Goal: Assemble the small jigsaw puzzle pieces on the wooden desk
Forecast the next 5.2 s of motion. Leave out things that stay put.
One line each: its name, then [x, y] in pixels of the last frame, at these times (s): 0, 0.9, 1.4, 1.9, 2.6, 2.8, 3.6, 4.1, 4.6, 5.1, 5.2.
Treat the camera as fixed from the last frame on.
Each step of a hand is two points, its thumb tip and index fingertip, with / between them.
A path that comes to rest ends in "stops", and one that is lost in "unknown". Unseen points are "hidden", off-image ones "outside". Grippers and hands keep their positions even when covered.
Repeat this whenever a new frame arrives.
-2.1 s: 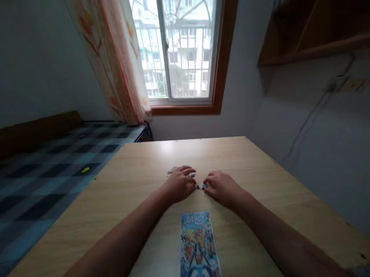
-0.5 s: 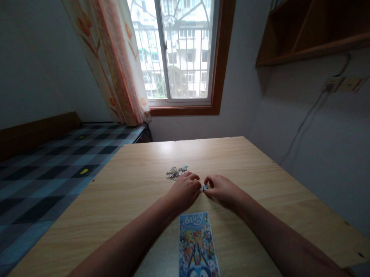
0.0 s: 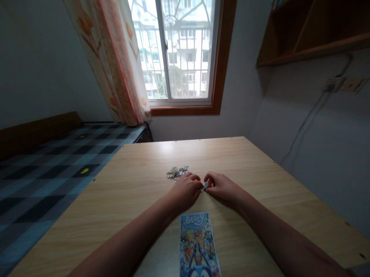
pile of small jigsaw pieces: [177, 172] [177, 172] [177, 172] [177, 172] [177, 172] [177, 172] [182, 176] [185, 177] [186, 177] [191, 175] [191, 175]
dark blue jigsaw piece: [205, 187] [210, 190] [213, 191] [213, 191] [212, 191] [211, 192] [206, 192] hidden hidden hidden hidden
left hand: [200, 190]/[203, 192] [198, 183]/[200, 184] [197, 180]/[199, 178] [196, 182]/[201, 182] [198, 189]/[202, 193] [204, 192]/[207, 193] [174, 161]/[176, 159] [188, 183]/[187, 167] [189, 185]/[187, 166] [197, 182]/[195, 170] [195, 179]/[195, 174]
right hand: [209, 190]/[205, 184] [203, 186]/[202, 186] [204, 181]/[203, 183] [209, 177]/[208, 177] [220, 191]/[216, 193] [217, 193]/[214, 194] [208, 195]/[205, 171] [197, 188]/[200, 173] [192, 176]/[191, 166] [204, 174]/[198, 163] [204, 175]/[197, 164]

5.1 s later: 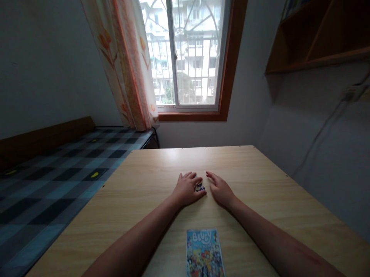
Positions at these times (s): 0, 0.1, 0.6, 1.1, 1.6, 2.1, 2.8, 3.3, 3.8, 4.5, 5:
pile of small jigsaw pieces: [199, 186] [199, 186] [197, 186] [199, 191] [205, 190] [206, 187] [203, 187] [200, 186] [192, 192] [173, 193] [142, 186]
left hand: [205, 194]/[203, 181] [203, 190]/[203, 184] [194, 188]/[199, 187] [197, 180]/[199, 175] [208, 201]/[207, 181] [207, 198]/[213, 188] [197, 191]/[198, 194] [200, 190]/[207, 186] [162, 164]/[168, 165] [107, 170]/[118, 170] [87, 179]/[98, 175]
right hand: [212, 185]/[205, 173] [212, 186]/[204, 174] [208, 189]/[203, 182] [208, 189]/[200, 182] [209, 192]/[209, 179] [221, 180]/[216, 179] [218, 182]/[212, 181] [207, 194]/[204, 178] [198, 208]/[196, 179] [169, 202]/[166, 187] [141, 193]/[142, 181]

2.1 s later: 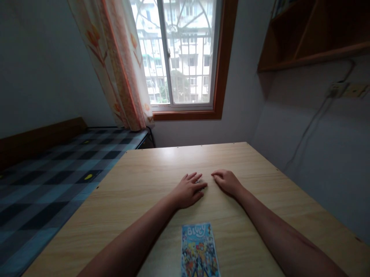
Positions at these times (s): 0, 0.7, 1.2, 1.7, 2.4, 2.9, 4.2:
pile of small jigsaw pieces: [200, 184] [197, 184] [195, 183] [187, 190] [166, 192] [136, 186] [120, 181]
left hand: [202, 195]/[208, 185] [192, 188]/[193, 191] [195, 187]/[201, 183] [157, 163]/[163, 164] [101, 171]/[113, 171] [81, 181]/[92, 177] [185, 201]/[182, 206]
right hand: [215, 177]/[211, 176] [213, 179]/[207, 178] [202, 191]/[199, 175] [193, 204]/[192, 177] [165, 200]/[162, 185] [136, 192]/[137, 181] [218, 195]/[215, 181]

